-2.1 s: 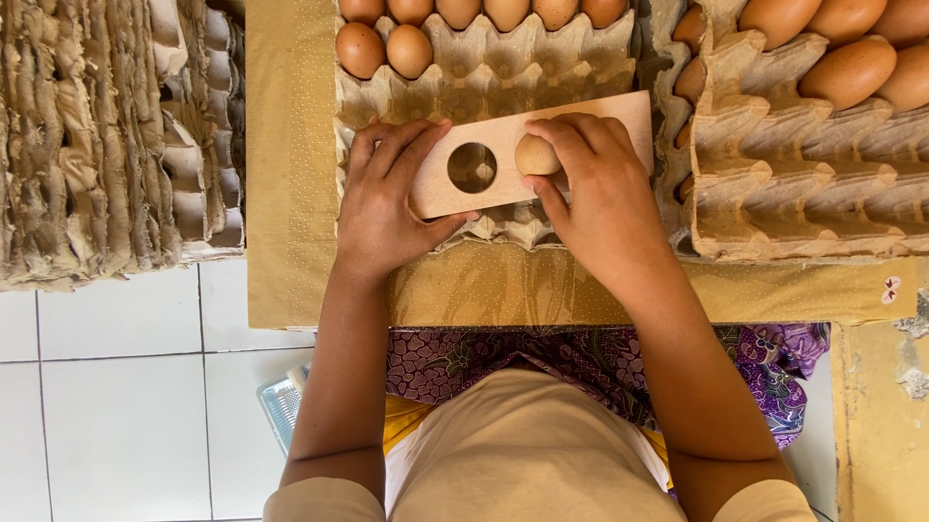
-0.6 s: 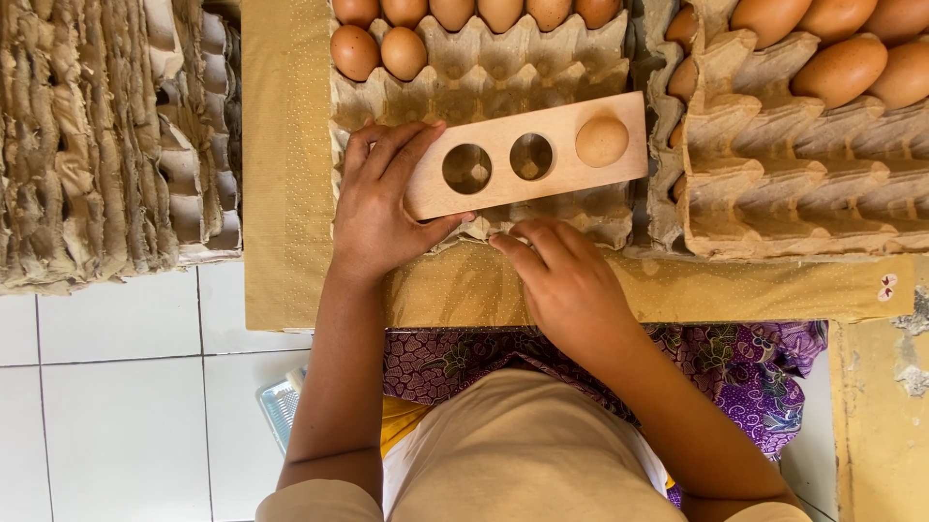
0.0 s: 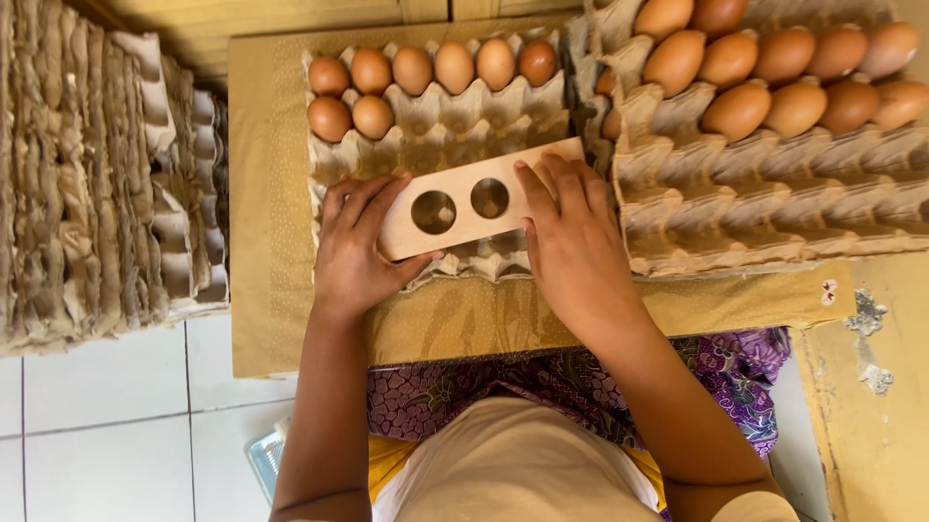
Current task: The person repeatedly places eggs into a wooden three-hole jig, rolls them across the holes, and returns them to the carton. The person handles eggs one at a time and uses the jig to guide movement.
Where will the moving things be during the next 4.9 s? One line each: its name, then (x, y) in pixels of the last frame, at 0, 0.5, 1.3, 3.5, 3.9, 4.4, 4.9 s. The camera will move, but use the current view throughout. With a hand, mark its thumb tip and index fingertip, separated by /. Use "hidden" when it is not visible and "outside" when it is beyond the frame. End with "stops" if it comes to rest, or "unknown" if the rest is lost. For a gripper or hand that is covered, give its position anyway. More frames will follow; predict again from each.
pale tan egg: hidden hidden outside (723, 26) stops
brown egg: (736, 112) (736, 112) (736, 112) (736, 112) (736, 112) (698, 129) (542, 196)
wooden three-hole jig: (485, 199) (482, 192) (484, 190) (453, 213) stops
left hand: (433, 254)/(407, 179) (431, 253)/(406, 174) (440, 242)/(405, 168) (404, 273)/(377, 198) (410, 262)/(376, 187) (411, 266)/(373, 193) (410, 266)/(371, 194)
right hand: (527, 224)/(519, 168) (550, 199)/(531, 158) outside (870, 211)/(882, 103) (704, 173)/(684, 100) (693, 169)/(691, 110) (536, 220)/(533, 172)

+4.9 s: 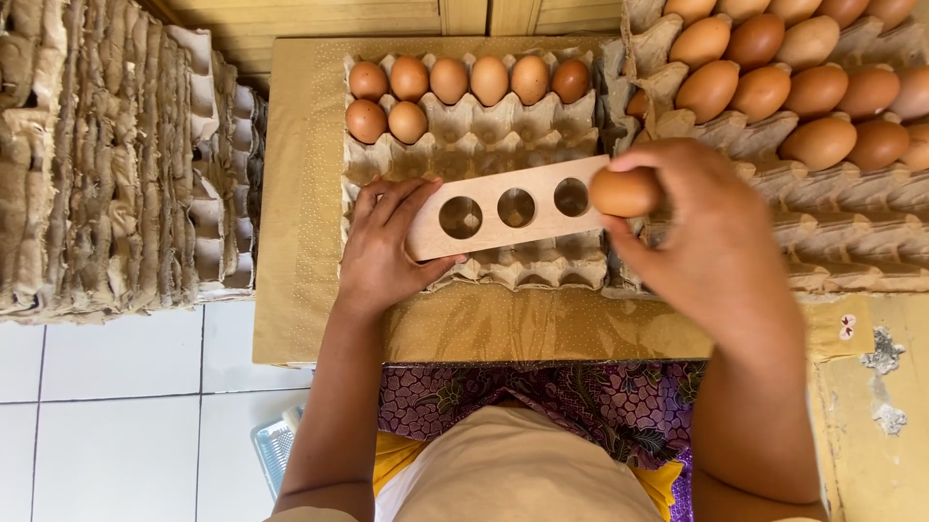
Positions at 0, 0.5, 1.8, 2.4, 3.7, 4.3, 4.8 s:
brown egg: (626, 190) (575, 198) (570, 199) (586, 190) stops
right hand: (609, 216)/(616, 166) (576, 225)/(570, 180) (576, 219)/(572, 175) (513, 288)/(512, 265) (598, 336)/(593, 332) (566, 349)/(558, 338) (539, 244)/(589, 207)

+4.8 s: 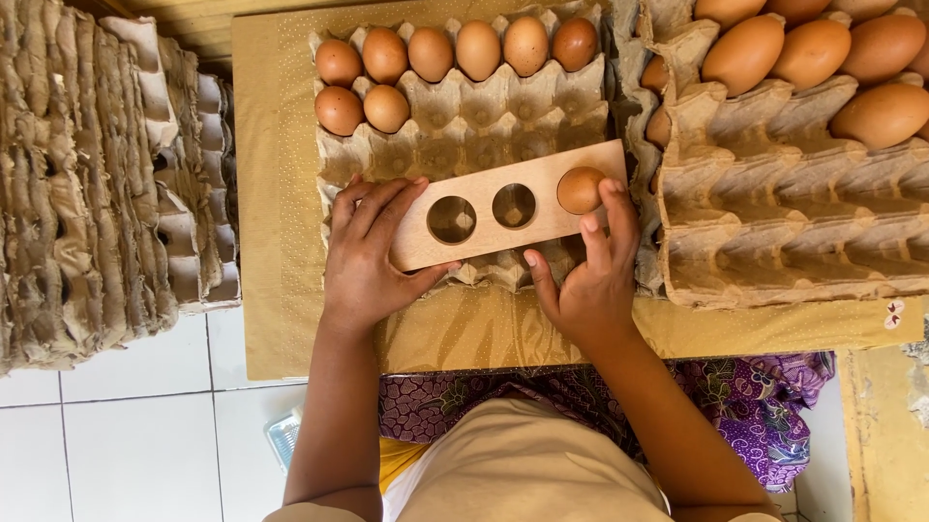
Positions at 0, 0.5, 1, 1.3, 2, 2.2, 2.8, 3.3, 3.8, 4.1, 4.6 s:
right hand: (532, 250)/(585, 213) (533, 250)/(572, 227) (532, 250)/(572, 228) (536, 249)/(585, 230) (541, 250)/(591, 233) (548, 258)/(576, 254) (543, 257)/(527, 256) (540, 255)/(528, 258) (540, 255)/(526, 257) (557, 254)/(542, 243) (552, 245)/(578, 218)

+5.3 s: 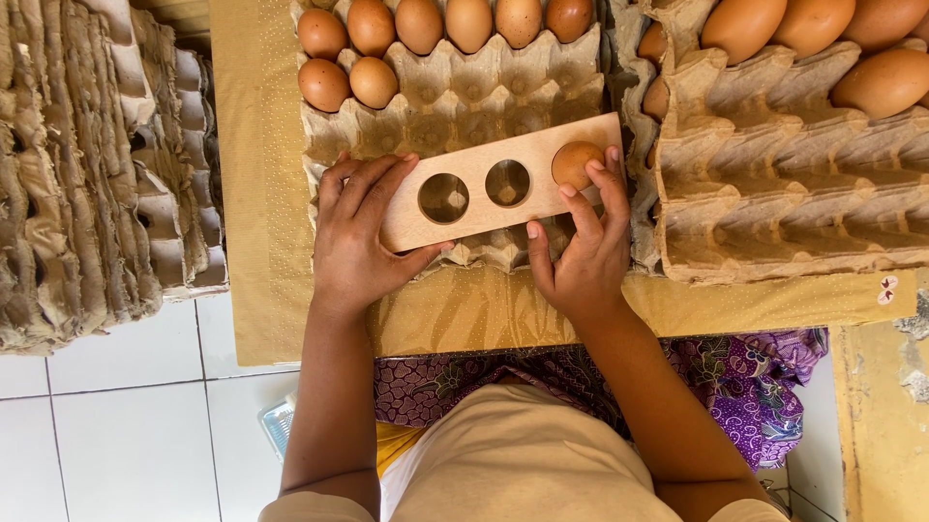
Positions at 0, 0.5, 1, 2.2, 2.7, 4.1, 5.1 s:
right hand: (533, 221)/(563, 188) (532, 221)/(561, 188) (532, 221)/(561, 188) (535, 232)/(555, 207) (533, 231)/(535, 210) (535, 236)/(522, 235) (561, 181)/(577, 119)

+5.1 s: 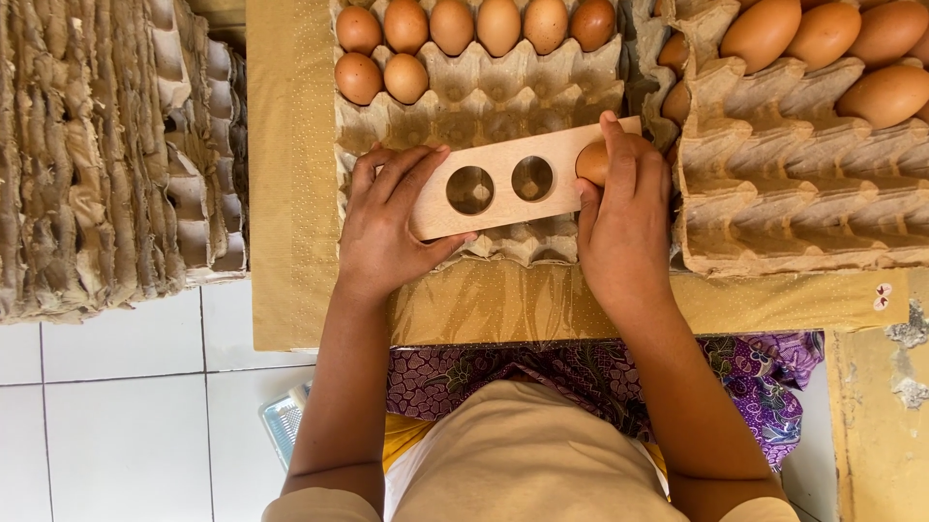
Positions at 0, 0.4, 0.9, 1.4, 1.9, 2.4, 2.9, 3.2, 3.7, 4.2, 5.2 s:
brown egg: (599, 161) (543, 178) stops
right hand: (586, 181)/(607, 121) (524, 201)/(549, 131) (526, 202)/(531, 133) (532, 216)/(556, 148) (530, 256)/(536, 224) (534, 249)/(560, 203) (533, 248)/(555, 204) stops

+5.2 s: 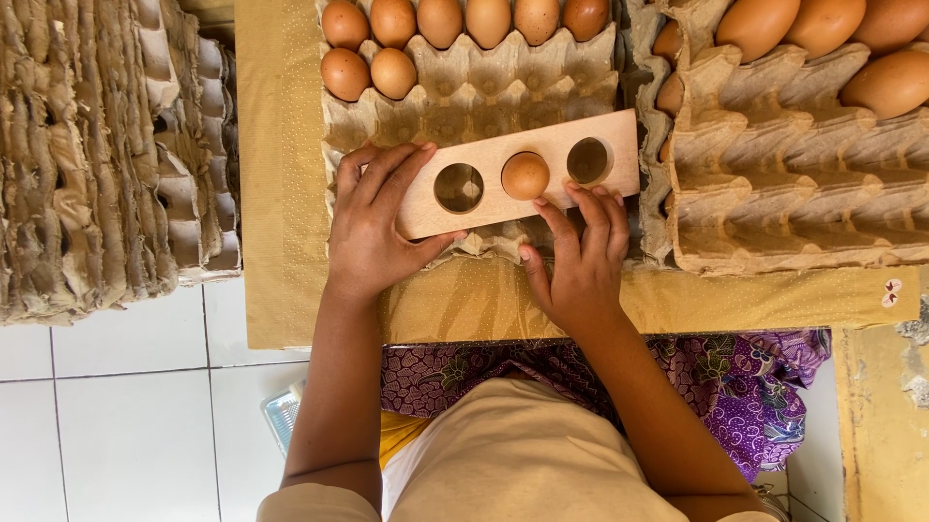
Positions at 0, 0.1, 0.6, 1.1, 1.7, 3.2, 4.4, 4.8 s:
right hand: (523, 247)/(539, 200) (523, 247)/(539, 200) (524, 248)/(539, 202) (523, 248)/(538, 201) (525, 248)/(539, 202) (522, 247)/(540, 201) (783, 359)/(787, 329) (619, 337)/(611, 259)

